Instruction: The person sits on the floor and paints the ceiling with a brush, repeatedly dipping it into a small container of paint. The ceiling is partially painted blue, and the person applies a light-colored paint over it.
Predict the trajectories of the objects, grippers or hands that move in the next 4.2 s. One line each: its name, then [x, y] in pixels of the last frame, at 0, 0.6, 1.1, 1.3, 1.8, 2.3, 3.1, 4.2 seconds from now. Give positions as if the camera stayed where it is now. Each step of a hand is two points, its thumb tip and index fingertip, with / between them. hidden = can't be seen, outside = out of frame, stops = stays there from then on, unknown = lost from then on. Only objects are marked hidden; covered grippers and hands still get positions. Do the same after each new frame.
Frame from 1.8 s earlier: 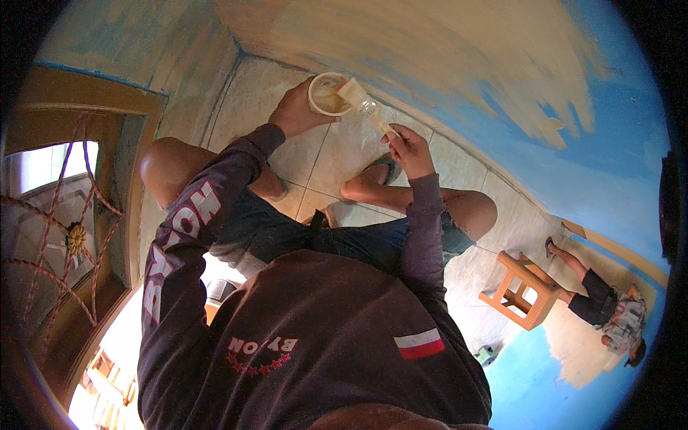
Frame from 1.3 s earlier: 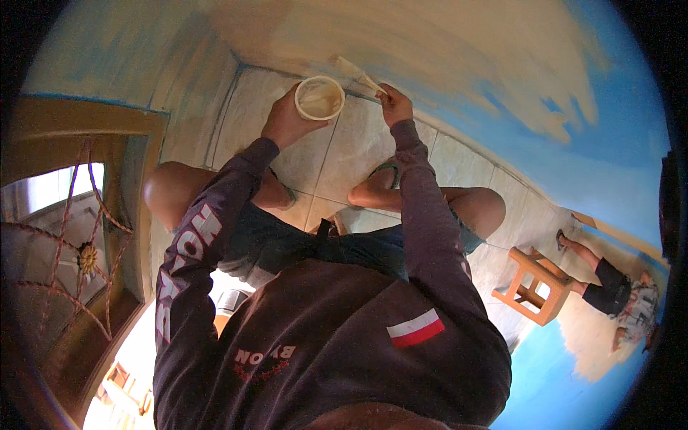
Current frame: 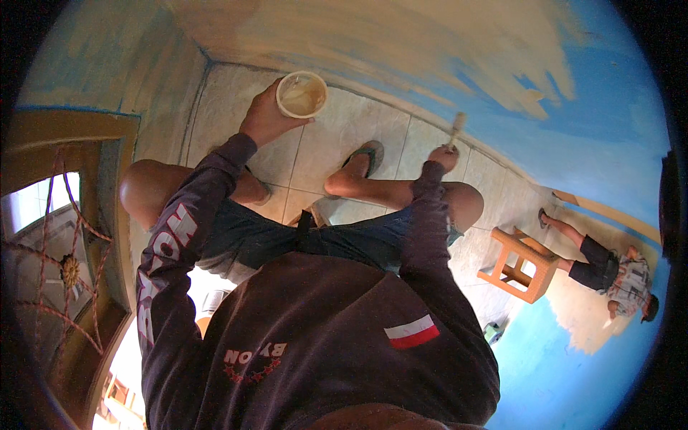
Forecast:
small white paint container: [301, 95] [294, 99] [301, 102] [301, 103] [299, 104] [304, 110] [310, 111] [305, 114]
paintbrush with orange-tipped handle: [455, 132] [320, 64] [411, 92] [443, 108] [466, 131] [338, 69] [424, 94] [326, 78]
left hand: [312, 120]/[300, 80] [302, 122]/[289, 84] [307, 125]/[296, 86] [310, 125]/[300, 87] [308, 128]/[298, 88] [311, 133]/[300, 91] stops
right hand: [446, 147]/[451, 147] [334, 78]/[334, 69] [421, 106]/[422, 99] [455, 122]/[455, 117] [472, 143]/[472, 142] [355, 85]/[359, 78] [429, 108]/[432, 103] [343, 91]/[342, 84]

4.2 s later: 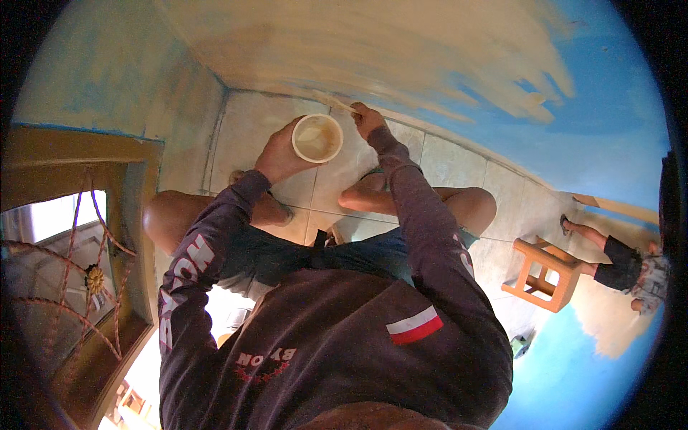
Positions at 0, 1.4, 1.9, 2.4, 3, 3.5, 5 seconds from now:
small white paint container: [317, 139] [334, 137] [318, 137] stops
paintbrush with orange-tipped handle: [338, 102] [496, 153] [412, 112] [371, 95] [472, 130] [486, 136] [488, 138]
left hand: [326, 160]/[314, 120] [346, 162]/[339, 119] [325, 163]/[315, 120] [326, 161]/[319, 119] [326, 162]/[317, 120] [330, 161]/[322, 120] [325, 162]/[317, 119]
right hand: [355, 114]/[353, 107] [494, 163]/[498, 163] [393, 124]/[398, 123] [381, 113]/[380, 105] [480, 143]/[481, 139] [479, 141]/[481, 144] [494, 153]/[495, 152]

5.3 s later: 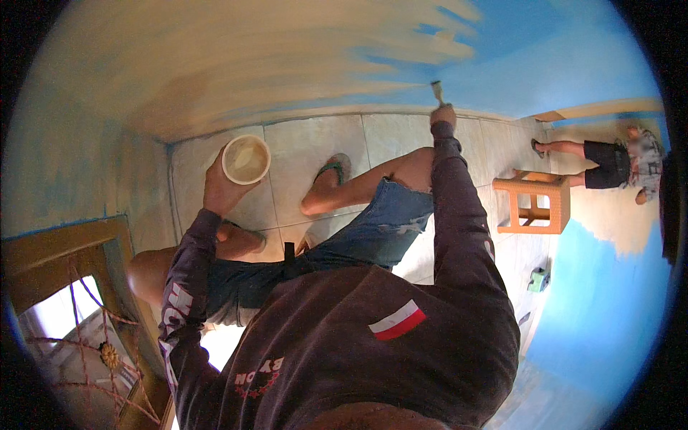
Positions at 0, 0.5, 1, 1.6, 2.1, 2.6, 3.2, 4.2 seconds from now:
small white paint container: [246, 160] [248, 159] [252, 158] [255, 159] [258, 158] [260, 159] [267, 165] [259, 158]
paintbrush with orange-tipped handle: [439, 96] [353, 94] [297, 105] [395, 94] [296, 131] [265, 144] [267, 153] [298, 136]
left hand: [261, 178]/[239, 144] [263, 179]/[242, 144] [266, 177]/[247, 142] [270, 177]/[248, 141] [271, 177]/[250, 141] [272, 178]/[255, 143] [278, 183]/[261, 146] [273, 178]/[253, 140]
right hand: [436, 105]/[439, 107] [346, 108]/[351, 110] [313, 114]/[313, 111] [407, 102]/[408, 98] [322, 112]/[316, 111] [267, 142]/[270, 134] [267, 151]/[270, 144] [324, 111]/[317, 121]

